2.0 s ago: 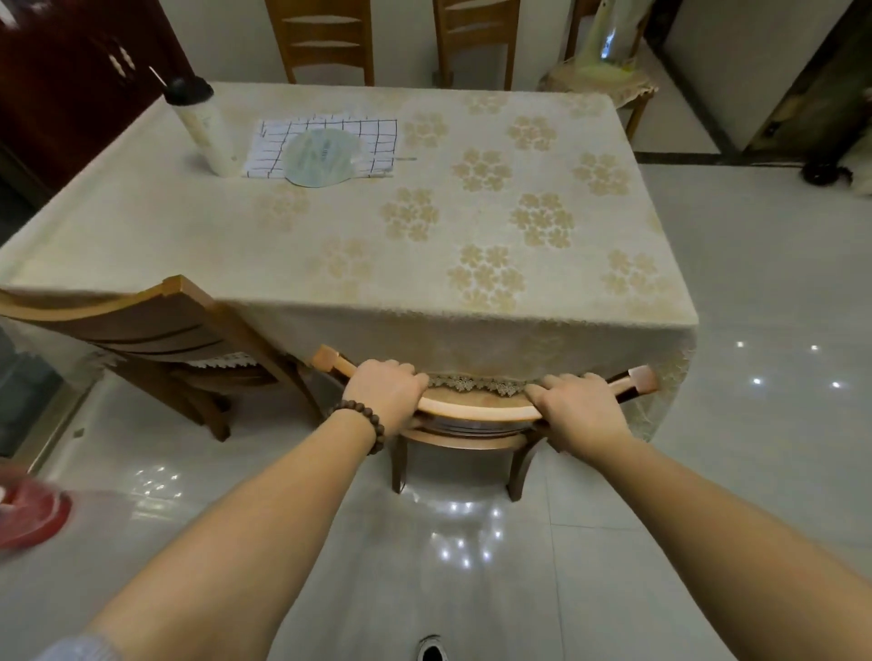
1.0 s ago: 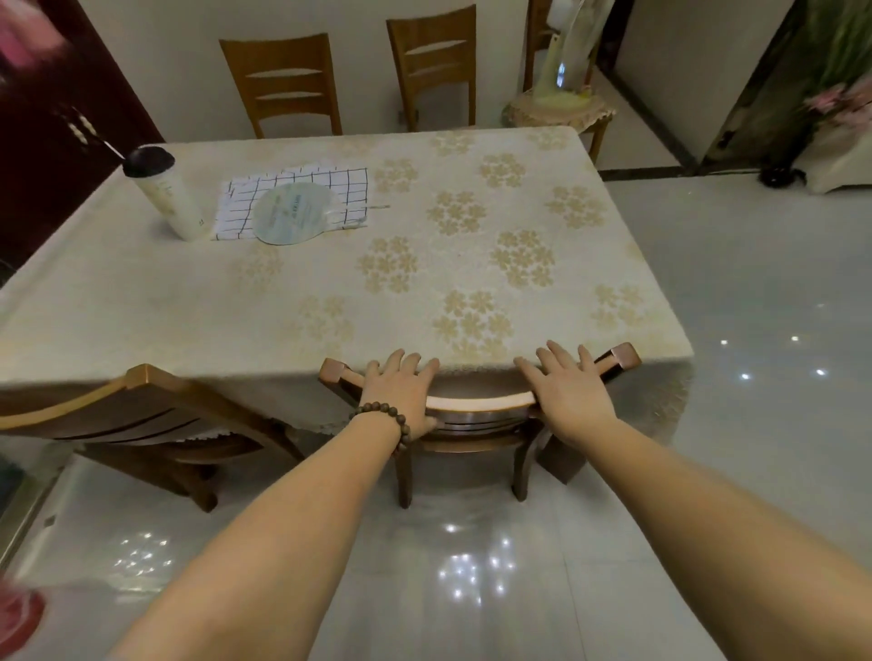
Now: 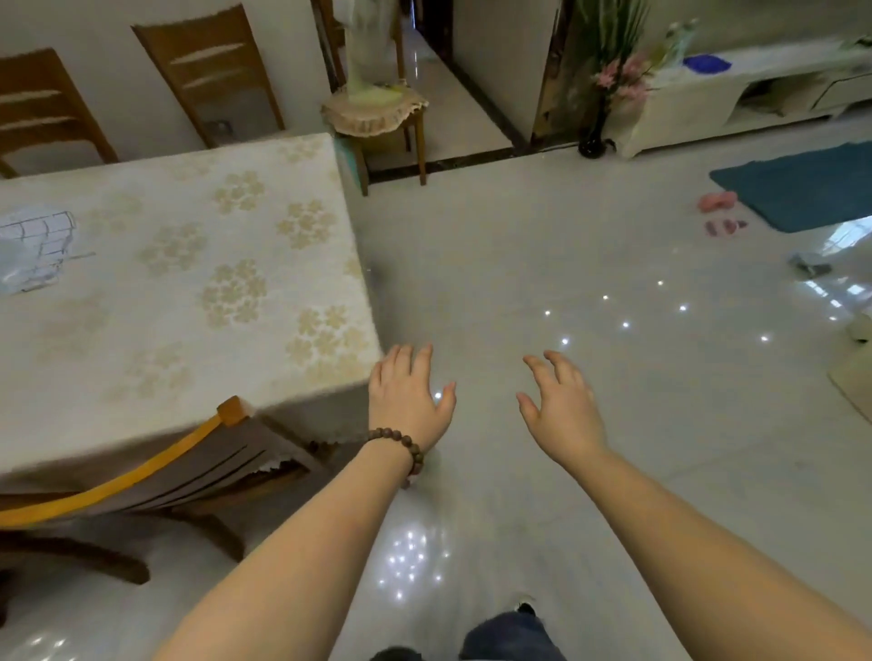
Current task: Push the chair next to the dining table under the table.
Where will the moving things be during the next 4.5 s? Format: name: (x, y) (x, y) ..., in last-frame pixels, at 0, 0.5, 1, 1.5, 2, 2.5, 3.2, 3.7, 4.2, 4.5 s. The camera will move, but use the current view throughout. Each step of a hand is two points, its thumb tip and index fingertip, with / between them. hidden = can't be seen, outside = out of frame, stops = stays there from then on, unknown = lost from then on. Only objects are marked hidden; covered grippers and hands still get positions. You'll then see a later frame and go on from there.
wooden chair with seat cushion: (218, 82) (218, 82) (218, 82) (218, 82) (218, 82) (218, 82) (218, 82) (231, 77) (252, 72) (265, 66)
left hand: (450, 379)/(426, 341) (477, 277)/(450, 255) (427, 156)/(403, 148) (390, 92)/(368, 85) (352, 48)/(332, 46) (274, 20)/(255, 21) (213, 0)/(186, 5) (223, 18)/(195, 17) (250, 15)/(221, 13) (274, 18)/(246, 13)
right hand: (523, 391)/(531, 356) (525, 274)/(523, 251) (471, 148)/(467, 134) (435, 79)/(430, 69) (384, 36)/(374, 26) (301, 14)/(292, 7) (235, 19)/(219, 2) (243, 21)/(237, 18) (267, 18)/(260, 15) (291, 11)/(279, 13)

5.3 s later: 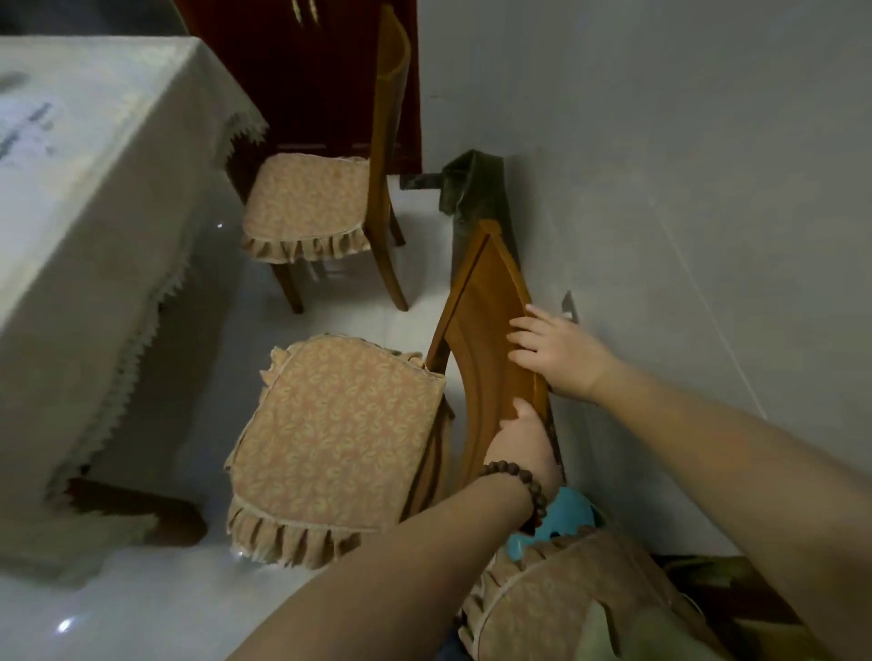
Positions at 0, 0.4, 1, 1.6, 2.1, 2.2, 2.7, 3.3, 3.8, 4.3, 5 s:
wooden chair with seat cushion: (409, 416) (385, 435) (301, 488) (283, 440) (236, 400) (228, 387) (249, 328) (308, 331) (262, 351) (251, 333) (199, 312)
left hand: (538, 455)/(513, 395) (467, 529)/(470, 448) outside/(264, 618) (189, 525)/(214, 486) (171, 422)/(185, 403) (172, 396)/(181, 377) (228, 301)/(225, 289) (340, 320)/(331, 319) (247, 402)/(241, 407) (233, 359)/(225, 357) (154, 340)/(152, 342)
right hand: (531, 371)/(513, 355) (501, 428)/(490, 417) (372, 513)/(361, 505) (335, 386)/(327, 376) (265, 285)/(260, 282) (258, 271)/(255, 269) (262, 213)/(249, 214) (351, 237)/(338, 247) (301, 294)/(295, 295) (279, 268)/(265, 264) (206, 250)/(197, 248)

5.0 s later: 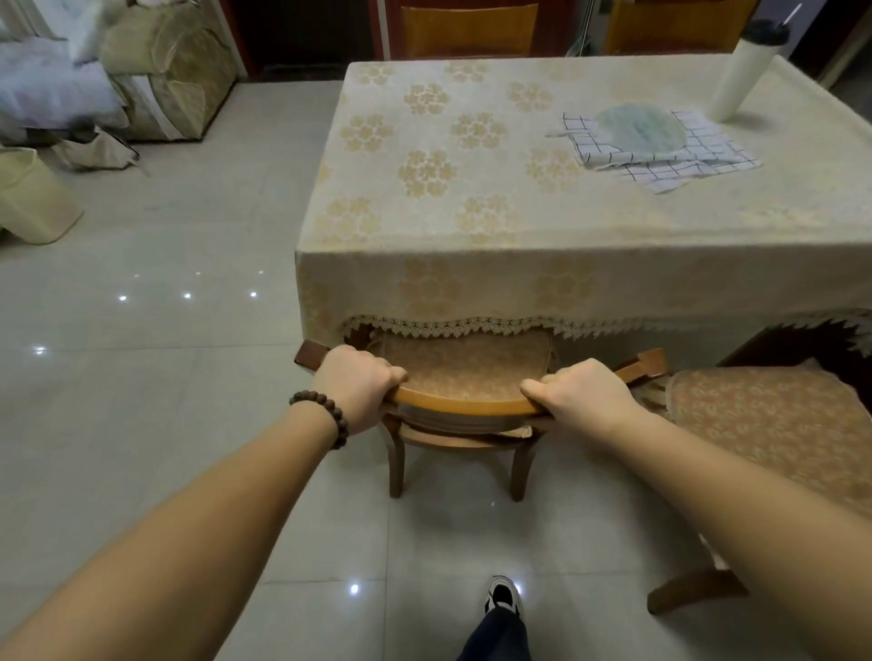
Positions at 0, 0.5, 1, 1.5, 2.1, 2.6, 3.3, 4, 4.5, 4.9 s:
wooden chair with seat cushion: (463, 406) (467, 338) (466, 320) (456, 294) (794, 399) stops
wooden chair with seat cushion: (777, 457) (777, 457) (777, 457) (777, 457) (777, 457) (777, 457) (777, 457) outside outside outside
left hand: (396, 389)/(397, 387) (404, 316)/(403, 314) (405, 317)/(397, 312) (401, 285)/(396, 285) (433, 287)/(425, 242) (677, 351)/(672, 308) outside outside outside outside
right hand: (530, 403)/(533, 390) (514, 333)/(521, 317) (510, 321)/(514, 311) (507, 287)/(516, 278) (501, 290)/(498, 244) (740, 374)/(771, 326) outside outside outside outside

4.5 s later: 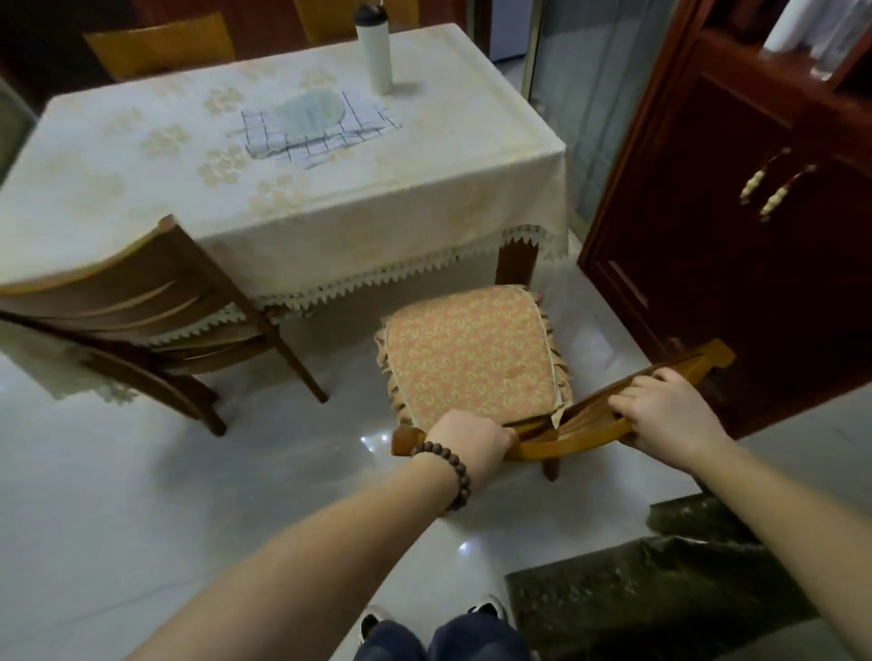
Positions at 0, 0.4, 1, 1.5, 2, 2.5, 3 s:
wooden chair with seat cushion: (497, 402) (454, 386) (433, 337) (433, 286) (426, 237) (427, 212) (426, 209)
left hand: (487, 437)/(493, 437) (387, 398)/(392, 395) (384, 333)/(391, 330) (391, 267)/(394, 265) (387, 223)/(389, 217) (387, 202)/(387, 196) (385, 207)/(397, 168)
right hand: (620, 442)/(620, 421) (512, 403)/(509, 395) (493, 311)/(497, 311) (475, 255)/(481, 245) (462, 207)/(464, 198) (461, 187)/(465, 179) (468, 185)/(455, 169)

